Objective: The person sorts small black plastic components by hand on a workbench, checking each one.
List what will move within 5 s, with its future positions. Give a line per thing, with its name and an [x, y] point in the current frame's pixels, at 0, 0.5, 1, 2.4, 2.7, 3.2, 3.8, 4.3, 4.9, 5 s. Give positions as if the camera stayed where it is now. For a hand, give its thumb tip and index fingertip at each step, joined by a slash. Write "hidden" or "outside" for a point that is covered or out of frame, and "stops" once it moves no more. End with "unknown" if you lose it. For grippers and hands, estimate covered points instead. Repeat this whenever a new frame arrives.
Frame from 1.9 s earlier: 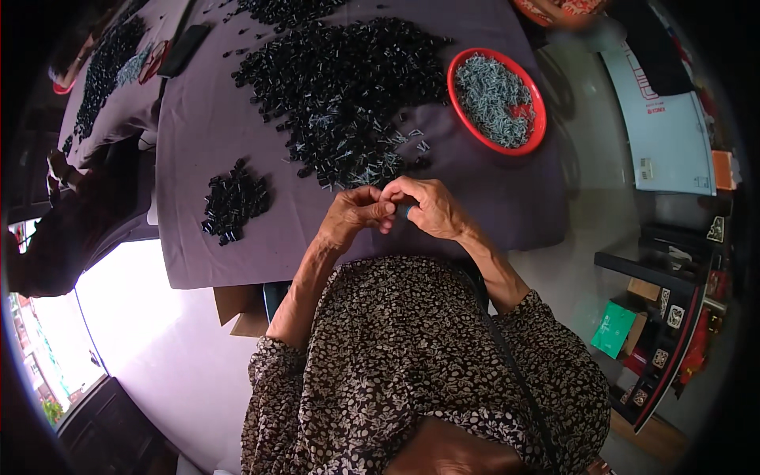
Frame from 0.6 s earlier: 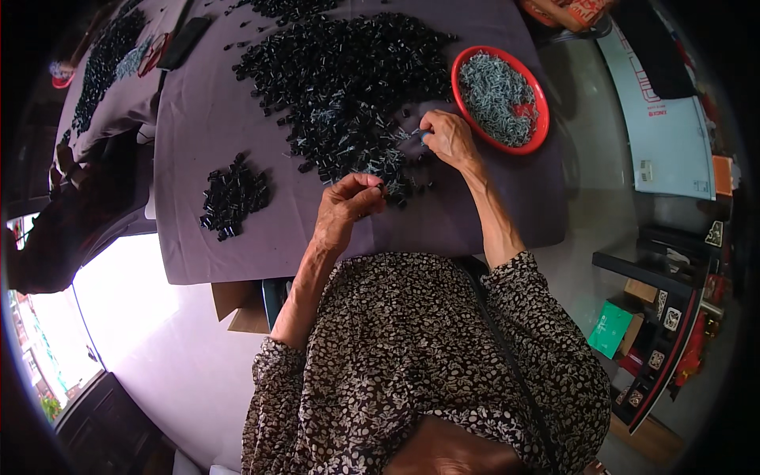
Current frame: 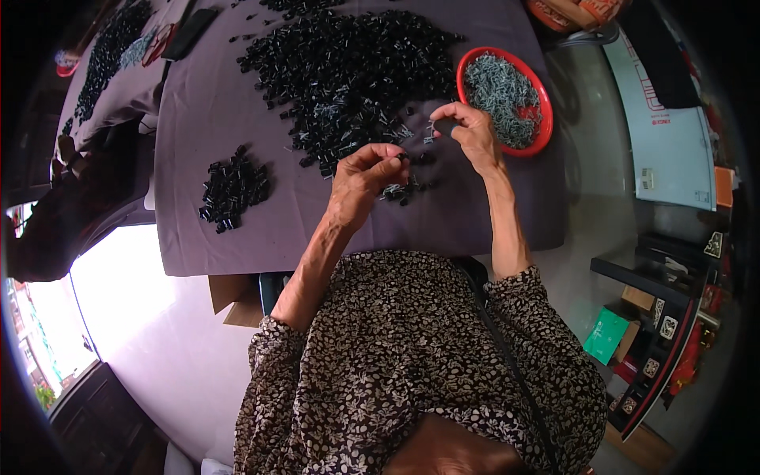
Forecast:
small black plastic piece: [401, 157] [399, 152] [400, 149] [354, 137] [363, 138] [364, 140] [413, 102] [402, 104] [403, 111] [401, 111]
small gray pin: [431, 126] [404, 149] [401, 144] [356, 132] [365, 133] [367, 135] [419, 96] [407, 99] stops
small black plastic piece: hidden hidden hidden hidden hidden [422, 166] [432, 82] [415, 89] [431, 85] [426, 91]
left hand: [396, 160]/[399, 153] [394, 155]/[397, 148] [396, 157]/[399, 150] [351, 143]/[352, 131] [361, 143]/[363, 133] [362, 145]/[364, 135] [412, 106]/[416, 98] [401, 111]/[403, 98] stops
right hand: [453, 131]/[435, 116] [423, 151]/[408, 131] [423, 155]/[396, 133] [421, 165]/[423, 155] [432, 166]/[421, 156] [437, 170]/[425, 157] [452, 84]/[434, 77] [429, 96]/[416, 83] [452, 91]/[434, 76] [440, 98]/[423, 78]

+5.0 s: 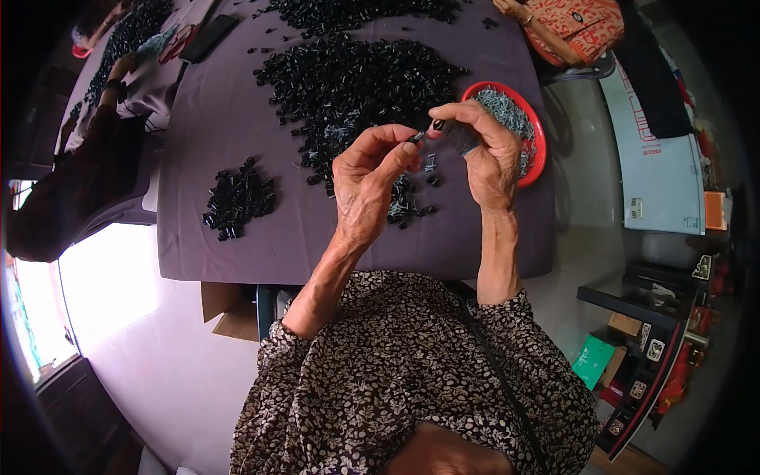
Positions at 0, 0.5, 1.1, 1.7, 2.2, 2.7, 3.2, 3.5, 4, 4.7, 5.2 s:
small black plastic piece: [438, 123] [424, 136] [416, 142] [412, 149] hidden hidden hidden hidden hidden hidden hidden
left hand: [412, 145]/[414, 134] [414, 150]/[415, 137] [412, 150]/[411, 141] [404, 150]/[409, 151] [405, 183]/[409, 188] [403, 208]/[406, 213] [243, 192]/[239, 184] [248, 194]/[241, 184] [250, 191]/[242, 181] [349, 207]/[345, 197] [395, 181]/[394, 169]
right hand: [450, 131]/[437, 112] [465, 151]/[431, 126] [451, 147]/[420, 133] [429, 164]/[414, 138] [417, 197]/[419, 188] [413, 218]/[415, 211] [449, 160]/[434, 149] [416, 154]/[396, 148] [436, 150]/[419, 142] [413, 148]/[412, 150] [428, 174]/[413, 161]

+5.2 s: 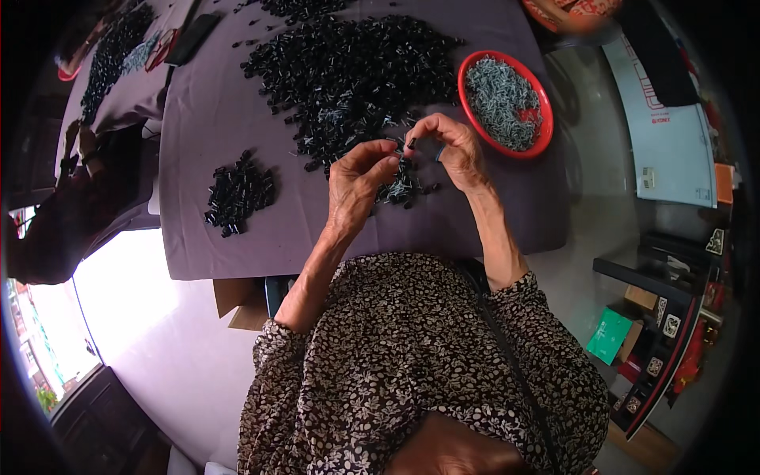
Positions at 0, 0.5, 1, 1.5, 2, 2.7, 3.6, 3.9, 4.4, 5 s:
small black plastic piece: [412, 144] [391, 175] [388, 164] [398, 154] [410, 154] [407, 166] [384, 172] [391, 161] [416, 140] [410, 140]
small gray pin: hidden hidden hidden [443, 132] [415, 151] [409, 164] [387, 169] [393, 158] [420, 137] [415, 137]
small black plastic piece: hidden hidden hidden hidden hidden hidden hidden [424, 128] [437, 116] [421, 135]
left hand: [396, 159]/[395, 147] [387, 180]/[388, 175] [380, 163]/[384, 156] [389, 155]/[395, 151] [404, 157]/[410, 150] [401, 169]/[406, 167] [379, 175]/[382, 171] [384, 164]/[387, 160] [410, 146]/[414, 140] [405, 148]/[409, 140]
right hand: [430, 150]/[413, 137] [417, 183]/[405, 172] [454, 133]/[441, 124] [459, 141]/[449, 132] [439, 159]/[419, 135] [426, 171]/[413, 154] [442, 112]/[428, 97] [434, 125]/[427, 122] [449, 120]/[435, 106] [452, 150]/[425, 126]

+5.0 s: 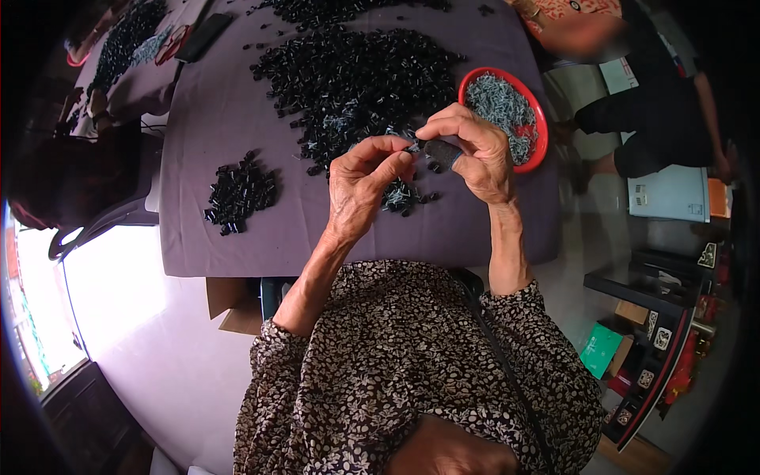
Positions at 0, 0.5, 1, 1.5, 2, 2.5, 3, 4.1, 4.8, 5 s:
left hand: [407, 156]/[410, 148] [407, 153]/[408, 145] [396, 145]/[403, 146] [398, 156]/[405, 159] [400, 184]/[405, 188] [410, 207]/[414, 212] [304, 176]/[302, 170] [373, 177]/[378, 175] [381, 169]/[382, 159] [380, 170]/[380, 162]
right hand: [451, 159]/[426, 136] [453, 153]/[417, 135] [436, 155]/[407, 133] [420, 169]/[406, 149] [415, 192]/[412, 180] [417, 218]/[424, 209] [428, 138]/[417, 129] [442, 150]/[430, 136] [429, 133]/[424, 129] [429, 132]/[419, 124]

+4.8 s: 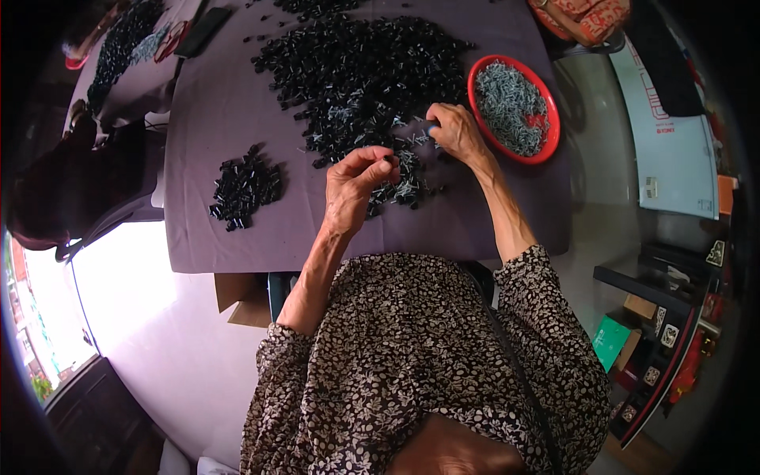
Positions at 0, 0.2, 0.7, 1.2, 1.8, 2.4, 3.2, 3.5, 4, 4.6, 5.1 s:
small black plastic piece: [391, 160] [388, 162] [389, 156] [397, 144] [408, 129] [401, 128] [409, 138] [403, 150] [383, 144] [411, 140] [418, 110]
small gray pin: hidden hidden hidden [426, 119] [416, 129] [409, 127] [412, 136] [402, 137] [386, 139] [414, 135] [421, 104]
small black plastic piece: hidden hidden hidden hidden hidden hidden hidden hidden [442, 157] [449, 137] [425, 95]
right hand: [436, 123]/[431, 118] [436, 122]/[425, 114] [436, 128]/[432, 121] [451, 128]/[433, 116] [439, 141]/[421, 122] [443, 128]/[429, 112] [440, 144]/[425, 128] [434, 154]/[418, 140] [463, 163]/[450, 152] [452, 141]/[447, 137] [441, 94]/[427, 91]

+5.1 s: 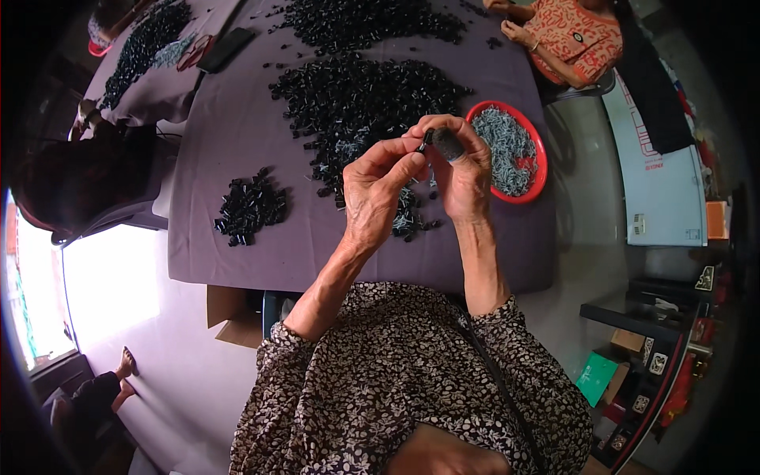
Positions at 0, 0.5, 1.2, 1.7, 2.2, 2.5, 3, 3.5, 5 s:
small black plastic piece: [429, 135] [421, 143] [411, 151] hidden hidden hidden hidden hidden hidden
left hand: [417, 156]/[419, 144] [416, 156]/[419, 146] [406, 158]/[409, 154] [409, 185]/[413, 191] [410, 208]/[413, 212] [412, 216]/[414, 219] [407, 224]/[409, 226] [258, 207]/[253, 198] [384, 195]/[389, 196]
right hand: [443, 135]/[431, 132] [433, 144]/[423, 139] [427, 162]/[418, 143] [430, 201]/[425, 185] [423, 218]/[426, 212] [419, 226]/[424, 217] [421, 231]/[420, 220] [431, 161]/[416, 159] [444, 192]/[438, 178]

